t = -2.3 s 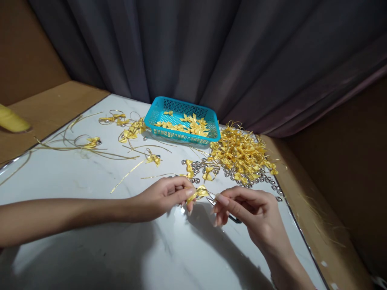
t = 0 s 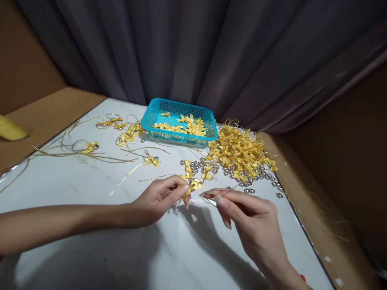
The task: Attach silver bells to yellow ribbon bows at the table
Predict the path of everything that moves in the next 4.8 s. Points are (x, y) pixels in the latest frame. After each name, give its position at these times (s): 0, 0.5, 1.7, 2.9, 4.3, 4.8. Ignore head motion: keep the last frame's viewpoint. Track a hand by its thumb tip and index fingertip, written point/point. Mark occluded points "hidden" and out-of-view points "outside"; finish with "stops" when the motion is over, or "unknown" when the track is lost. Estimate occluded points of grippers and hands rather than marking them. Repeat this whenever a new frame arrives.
yellow ribbon bow with silver bell and gold cord: (192, 187) (193, 186) (196, 195) (198, 196) (199, 201) (199, 205)
left hand: (188, 187)/(186, 200) (187, 188)/(186, 200) (187, 197)/(187, 210) (192, 193)/(190, 206) (196, 198)/(191, 210) (196, 204)/(190, 217)
right hand: (215, 199)/(209, 196) (213, 197)/(212, 211) (201, 212)/(200, 226) (210, 206)/(203, 214) (209, 207)/(205, 219) (209, 208)/(205, 222)

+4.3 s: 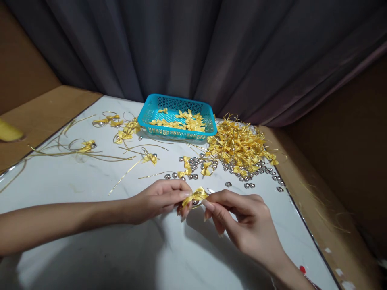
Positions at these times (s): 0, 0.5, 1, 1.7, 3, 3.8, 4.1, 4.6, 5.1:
yellow ribbon bow with silver bell and gold cord: (197, 197) (197, 201) (196, 211) (193, 206) (193, 204) (192, 203) (192, 202) (193, 200) (196, 199)
left hand: (194, 193)/(189, 206) (194, 200)/(188, 213) (195, 210)/(186, 221) (192, 206)/(184, 218) (189, 203)/(184, 212) (187, 204)/(182, 213) (190, 201)/(183, 211) (192, 194)/(190, 212) (194, 203)/(190, 214)
right hand: (207, 203)/(204, 215) (207, 203)/(203, 217) (208, 217)/(218, 238) (191, 210)/(201, 227) (204, 191)/(204, 204) (203, 177)/(206, 175) (196, 192)/(200, 175) (198, 197)/(201, 173) (200, 201)/(204, 189)

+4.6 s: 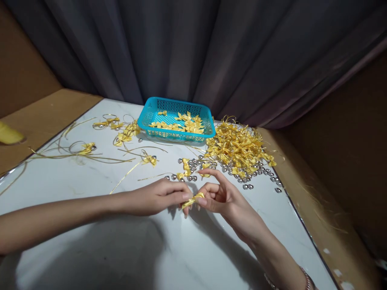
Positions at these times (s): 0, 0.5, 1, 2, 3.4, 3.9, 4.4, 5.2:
yellow ribbon bow with silver bell and gold cord: (192, 201) (194, 199) (193, 189) (190, 189) (191, 188) stops
left hand: (191, 195)/(189, 212) (193, 204)/(189, 214) (191, 190)/(188, 203) (188, 188)/(189, 198) (190, 185)/(188, 202) (192, 186)/(189, 201) (192, 188)/(187, 200) (187, 189)/(185, 198)
right hand: (197, 198)/(199, 174) (198, 202)/(203, 189) (206, 182)/(199, 175) (199, 200)/(192, 207) (197, 200)/(189, 205) (199, 204)/(190, 202) (202, 205)/(192, 200) (201, 201)/(192, 201)

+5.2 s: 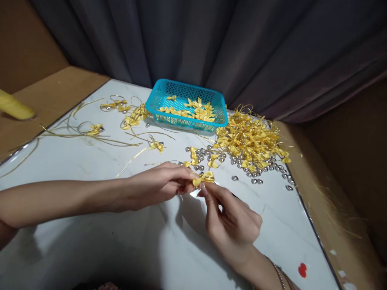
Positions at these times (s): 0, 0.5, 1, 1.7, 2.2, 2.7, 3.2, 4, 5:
yellow ribbon bow with silver bell and gold cord: (203, 179) (203, 179) (200, 170) (196, 184) (198, 197) (203, 192) (202, 192) (198, 197) (171, 237)
left hand: (196, 177)/(194, 186) (199, 179)/(191, 191) (195, 167)/(187, 184) (201, 180)/(191, 197) (201, 190)/(187, 204) (205, 188)/(195, 202) (205, 190)/(194, 205) (202, 199)/(194, 211) (173, 237)/(167, 245)
right hand: (211, 191)/(202, 190) (212, 190)/(201, 191) (210, 190)/(209, 188) (204, 172)/(215, 190) (220, 154)/(236, 180) (216, 173)/(229, 171) (221, 197)/(214, 210) (211, 204)/(200, 212) (184, 228)/(178, 241)

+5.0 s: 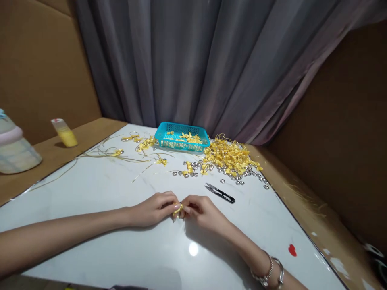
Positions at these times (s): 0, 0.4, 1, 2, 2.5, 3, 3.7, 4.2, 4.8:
right hand: (187, 208)/(183, 215) (179, 204)/(186, 200) (183, 209)/(185, 197) (181, 204)/(183, 207) (181, 202)/(183, 206) (183, 210)/(179, 198) (184, 207)/(181, 207) (183, 210)/(181, 216) (190, 195)/(183, 196)

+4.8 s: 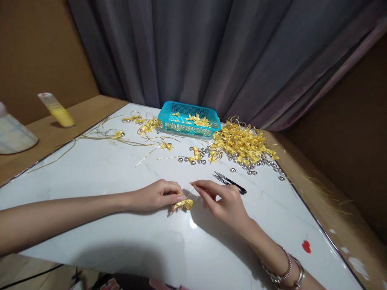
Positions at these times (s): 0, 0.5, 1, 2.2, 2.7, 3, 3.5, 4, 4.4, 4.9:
yellow ribbon bow with silver bell and gold cord: (184, 205) (183, 197) (185, 190) (178, 201) (177, 197) (177, 198) (179, 197) (178, 199) stops
black thread snips: (230, 182) (230, 182) (230, 182) (224, 181) (213, 196) (207, 197) (202, 194) (199, 190) (196, 189) (209, 182)
left hand: (186, 197)/(178, 208) (186, 193)/(184, 204) (183, 187)/(182, 197) (187, 191)/(187, 203) (186, 184)/(190, 197) (186, 184)/(184, 197) (186, 185)/(185, 197) (188, 189)/(185, 202) stops
right hand: (199, 188)/(190, 188) (188, 192)/(189, 193) (188, 190)/(196, 174) (229, 186)/(227, 187) (219, 189)/(220, 206) (202, 200)/(203, 209) (199, 195)/(200, 205) (194, 193)/(195, 201) (194, 192)/(193, 198) (207, 184)/(208, 188)

